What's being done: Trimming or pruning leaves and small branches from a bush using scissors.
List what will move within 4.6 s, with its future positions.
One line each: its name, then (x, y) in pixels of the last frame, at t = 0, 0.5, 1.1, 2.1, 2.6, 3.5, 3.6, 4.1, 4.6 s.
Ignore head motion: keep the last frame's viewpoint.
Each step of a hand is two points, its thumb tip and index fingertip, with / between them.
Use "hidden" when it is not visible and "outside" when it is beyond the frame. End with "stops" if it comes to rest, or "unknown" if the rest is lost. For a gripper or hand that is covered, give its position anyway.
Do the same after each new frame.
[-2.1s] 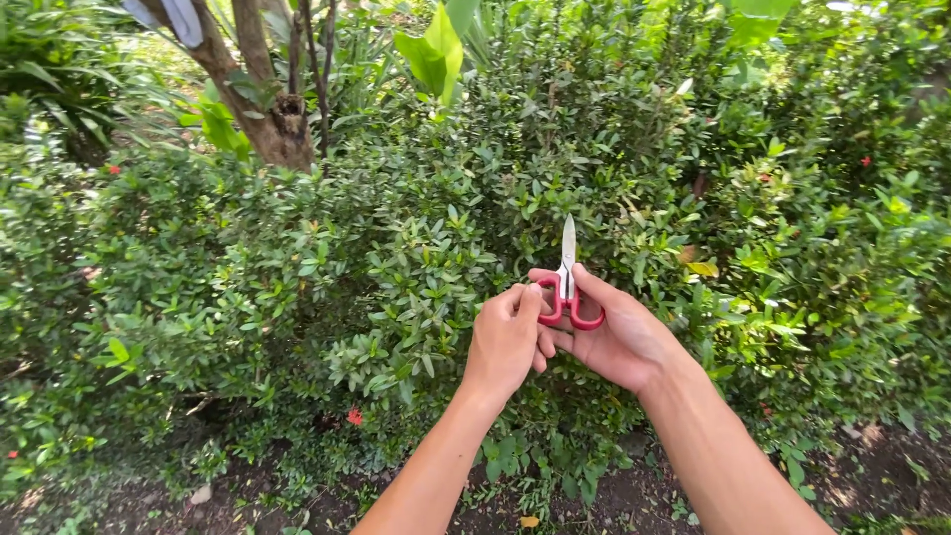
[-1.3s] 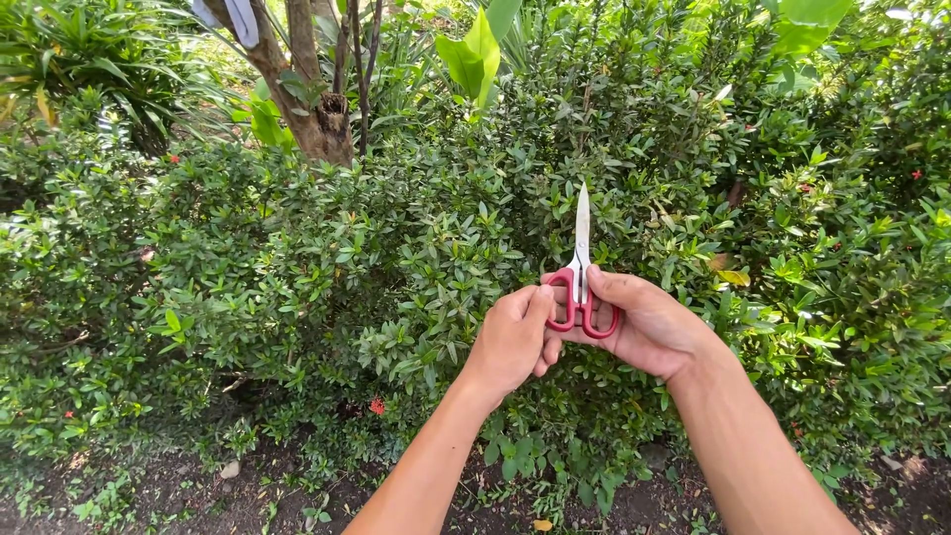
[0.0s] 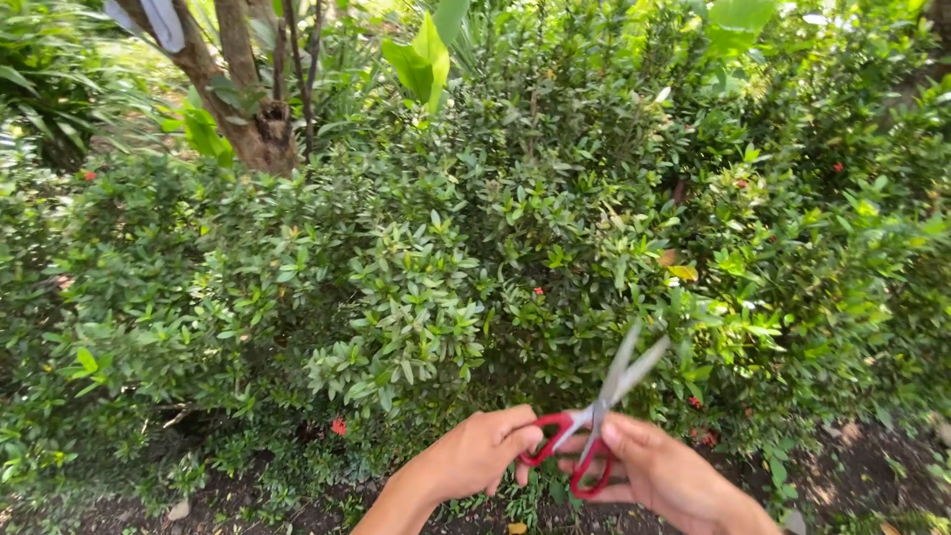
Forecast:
red-handled scissors: (597, 412) (624, 444) (667, 380) (669, 390) (671, 400) (679, 358) (671, 352) (641, 353) (508, 307)
left hand: (537, 432)/(532, 449) (556, 440)/(562, 461) (609, 404)/(609, 435) (616, 404)/(614, 440) (594, 399)/(581, 434) (614, 365)/(626, 410) (608, 366)/(624, 408) (601, 370)/(612, 410) (474, 342)/(500, 369)
right hand: (609, 425)/(571, 423) (657, 477)/(641, 481) (683, 377)/(605, 382) (666, 408)/(624, 391) (725, 445)/(718, 486) (691, 353)/(607, 346) (694, 347)/(612, 350) (657, 348)/(610, 354) (525, 324)/(482, 341)

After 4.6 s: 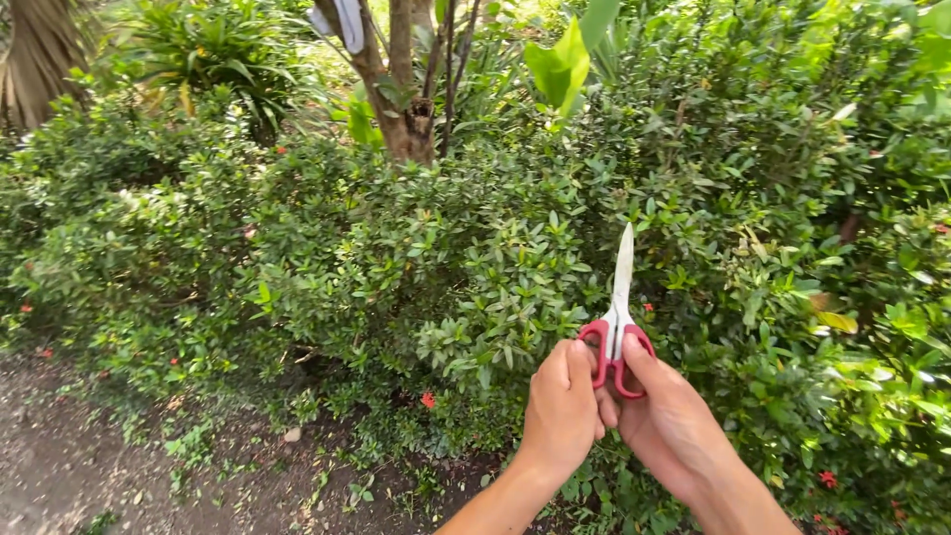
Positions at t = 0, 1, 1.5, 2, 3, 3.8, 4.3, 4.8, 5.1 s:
red-handled scissors: (618, 315) (532, 341) (518, 343) (524, 342) (522, 337) (462, 308) (410, 272) (405, 264) (417, 257)
white printed paper slip: hidden hidden hidden hidden (472, 447) (420, 429) (364, 383) (363, 368) (382, 355)
left hand: (578, 342)/(599, 374) (479, 375)/(477, 414) (478, 381)/(502, 420) (500, 386)/(507, 441) (484, 354)/(512, 403) (446, 353)/(457, 383) (394, 311)/(400, 341) (395, 301)/(397, 328) (400, 287)/(413, 313)
right hand: (634, 334)/(586, 343) (589, 346)/(546, 371) (543, 346)/(485, 392) (548, 344)/(500, 360) (533, 339)/(494, 342) (475, 312)/(437, 330) (424, 272)/(391, 291) (416, 259)/(384, 284) (433, 256)/(408, 280)

